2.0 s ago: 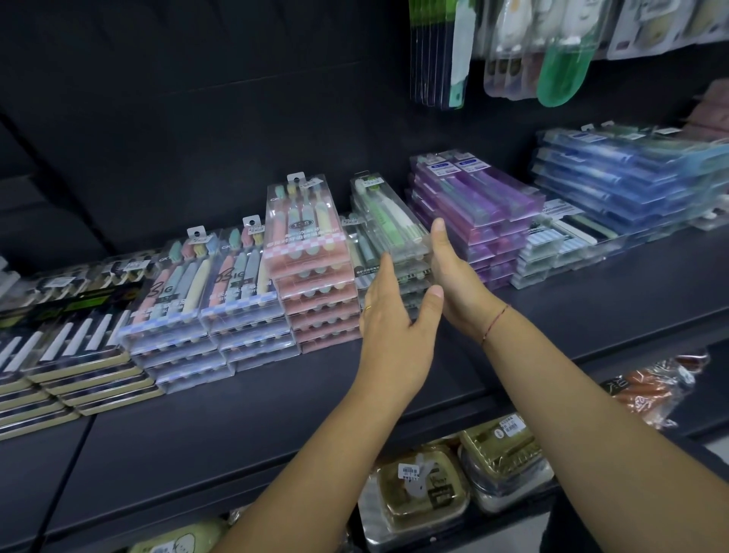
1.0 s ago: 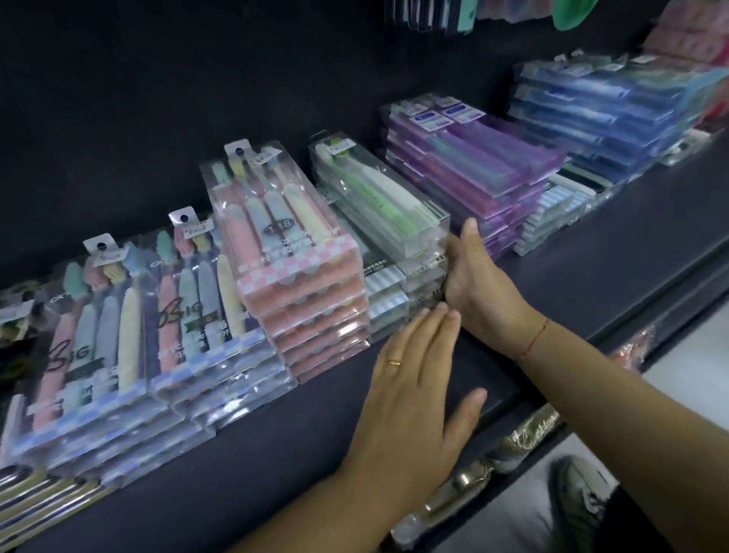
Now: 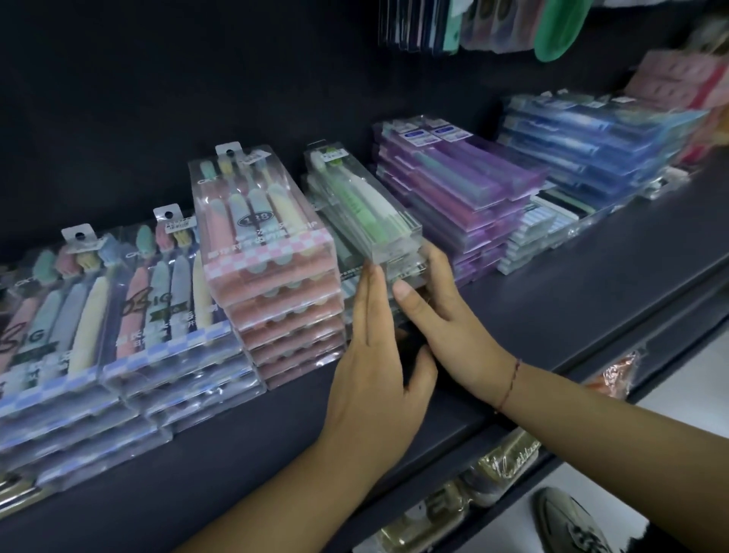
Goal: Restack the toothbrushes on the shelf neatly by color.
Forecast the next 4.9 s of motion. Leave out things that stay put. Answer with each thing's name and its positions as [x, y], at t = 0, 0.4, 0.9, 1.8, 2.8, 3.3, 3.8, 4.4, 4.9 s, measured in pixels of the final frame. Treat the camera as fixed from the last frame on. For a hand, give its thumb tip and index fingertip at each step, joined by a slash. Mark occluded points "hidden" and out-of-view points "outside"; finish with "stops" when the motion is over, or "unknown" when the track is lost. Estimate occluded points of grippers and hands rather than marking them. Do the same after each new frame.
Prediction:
stack of green toothbrush packs: [367, 222] [383, 222] [397, 212] [408, 205] [404, 193] [427, 188] [470, 218] stops
left hand: [434, 342]/[378, 258] [433, 337]/[383, 261] [406, 313]/[351, 252] [418, 234]/[415, 223] [462, 197]/[371, 188] [472, 203]/[373, 183] [513, 277]/[442, 262] [511, 267]/[444, 254] [507, 263]/[441, 256]
right hand: [393, 285]/[397, 237] [394, 290]/[399, 242] [402, 284]/[420, 217] [423, 211]/[393, 192] [417, 229]/[400, 196] [463, 223]/[424, 192] [514, 277]/[505, 241] [501, 278]/[501, 236] [499, 277]/[495, 235]

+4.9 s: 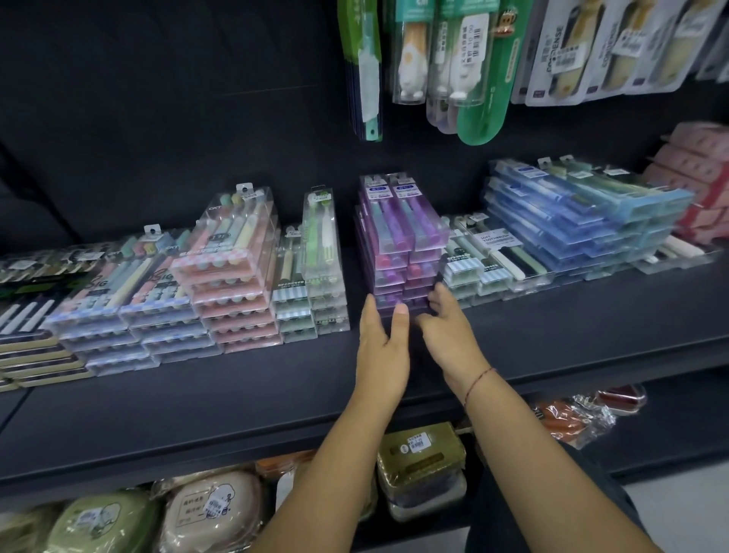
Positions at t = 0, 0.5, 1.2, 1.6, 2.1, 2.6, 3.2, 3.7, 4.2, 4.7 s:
stack of green toothbrush packs: [325, 260] [325, 260] [325, 260] [325, 260] [325, 260] [325, 260] [324, 244] [318, 221] stops
stack of purple toothbrush packs: [401, 242] [395, 245] [377, 251] stops
left hand: [402, 301]/[371, 286] [402, 303]/[364, 290] [394, 322]/[346, 307] [381, 325]/[373, 312] [384, 312]/[374, 304] [313, 224]/[290, 203] [350, 235]/[312, 205] [384, 279]/[376, 191] [390, 278]/[377, 201] [390, 276]/[379, 202]
right hand: [417, 314]/[434, 279] [422, 327]/[404, 292] [405, 324]/[383, 291] [392, 285]/[395, 261] [388, 282]/[387, 261] [421, 183]/[387, 197] [410, 204]/[381, 217] [427, 175]/[405, 193] [402, 157]/[373, 194] [395, 158]/[366, 195]

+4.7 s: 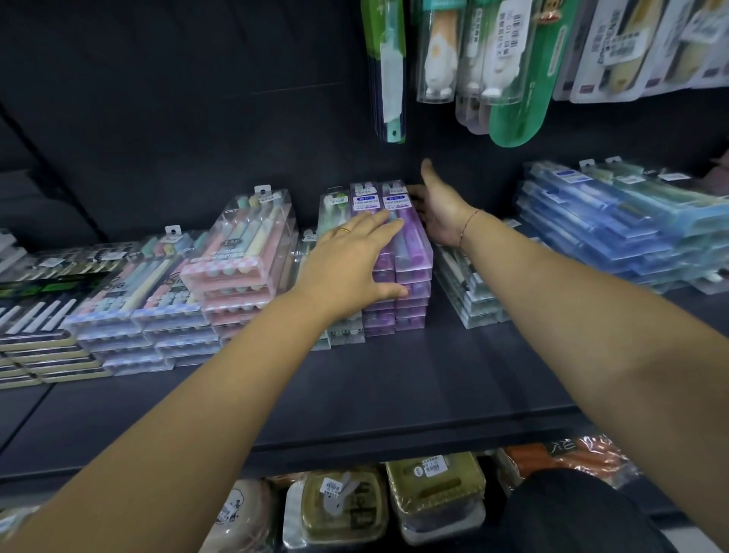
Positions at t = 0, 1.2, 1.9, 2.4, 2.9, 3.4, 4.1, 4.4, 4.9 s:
stack of green toothbrush packs: [335, 226] [335, 226] [335, 226] [331, 234] [338, 236] [339, 264] stops
left hand: [409, 288]/[400, 208] [378, 318]/[310, 246] [375, 316]/[310, 254] [369, 249]/[333, 223] [359, 258]/[335, 228] [242, 305]/[171, 256] [230, 303]/[212, 282] [233, 307]/[192, 276] [481, 321]/[437, 285]
right hand: [420, 160]/[387, 199] [382, 328]/[404, 265] [385, 319]/[408, 268] [386, 305]/[411, 255] [396, 289]/[419, 249] [249, 339]/[285, 266] [241, 349]/[266, 280] [226, 355]/[261, 277] [517, 307]/[523, 267]

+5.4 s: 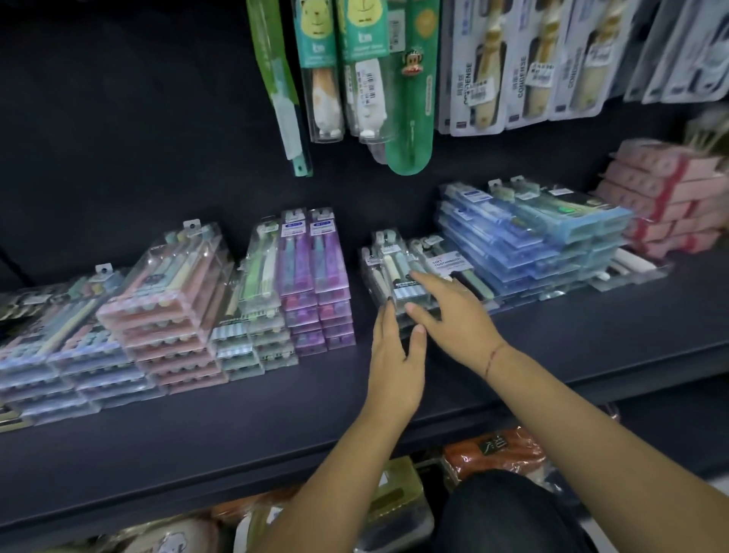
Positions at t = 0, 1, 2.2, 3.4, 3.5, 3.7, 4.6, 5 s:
stack of blue-striped twin toothbrush packs: [395, 274] [406, 286] [383, 291] stops
left hand: [420, 323]/[390, 293] [411, 327]/[381, 303] [316, 358]/[301, 329] [370, 363]/[358, 335] [345, 353]/[339, 335] [343, 352]/[337, 335] [340, 339]/[329, 317] [340, 338]/[330, 320]
right hand: [406, 303]/[410, 269] [418, 338]/[452, 297] [392, 257]/[394, 260] [386, 333]/[404, 271] stops

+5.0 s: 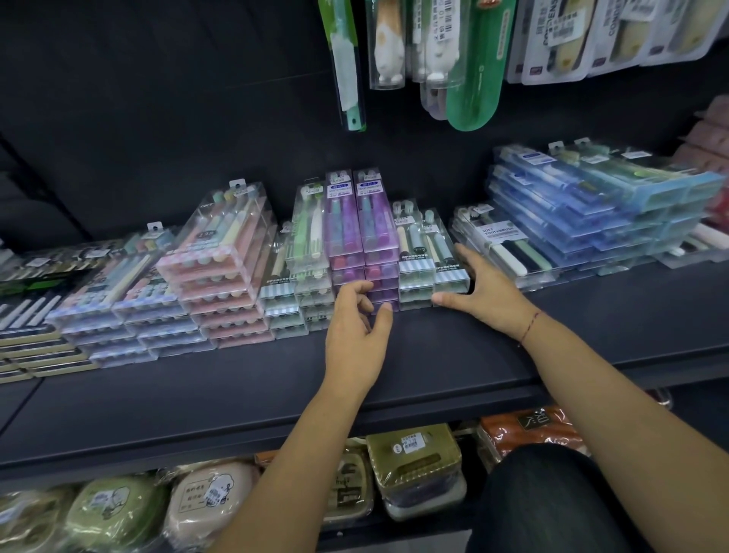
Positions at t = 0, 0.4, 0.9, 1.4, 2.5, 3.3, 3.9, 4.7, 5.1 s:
left hand: [387, 302]/[376, 284] [392, 283]/[383, 260] [380, 280]/[366, 254] [437, 321]/[435, 297] [446, 334]/[435, 292] [431, 327]/[425, 297] [433, 327]/[427, 299] [490, 323]/[477, 269] [485, 325]/[473, 278]
right hand: [430, 297]/[452, 240] [431, 298]/[453, 241] [430, 297]/[453, 241] [429, 296]/[453, 241] [418, 279]/[427, 218] [425, 288]/[456, 240] [432, 295]/[459, 246] [520, 285]/[545, 268] [488, 283]/[525, 255]

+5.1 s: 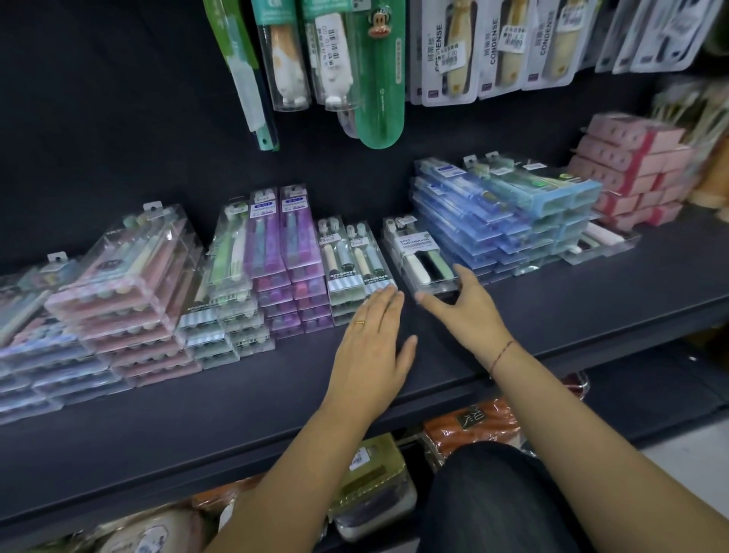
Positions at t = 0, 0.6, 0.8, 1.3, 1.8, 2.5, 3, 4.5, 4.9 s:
clear packs of white, black and green toothbrushes: [421, 259] [404, 260] stops
left hand: [413, 333]/[399, 289] [410, 331]/[397, 300] [406, 330]/[395, 299] [396, 333]/[391, 300] [395, 333]/[391, 301] [395, 335]/[393, 303] [440, 361]/[430, 309] [482, 273]/[448, 225] [470, 268]/[433, 219]
right hand: [415, 292]/[449, 262] [402, 247]/[393, 248] [404, 268]/[402, 256] [407, 305]/[415, 249] [416, 313]/[423, 255] [406, 305]/[409, 256] [474, 301]/[484, 281] [485, 291]/[507, 256] [480, 291]/[489, 257]

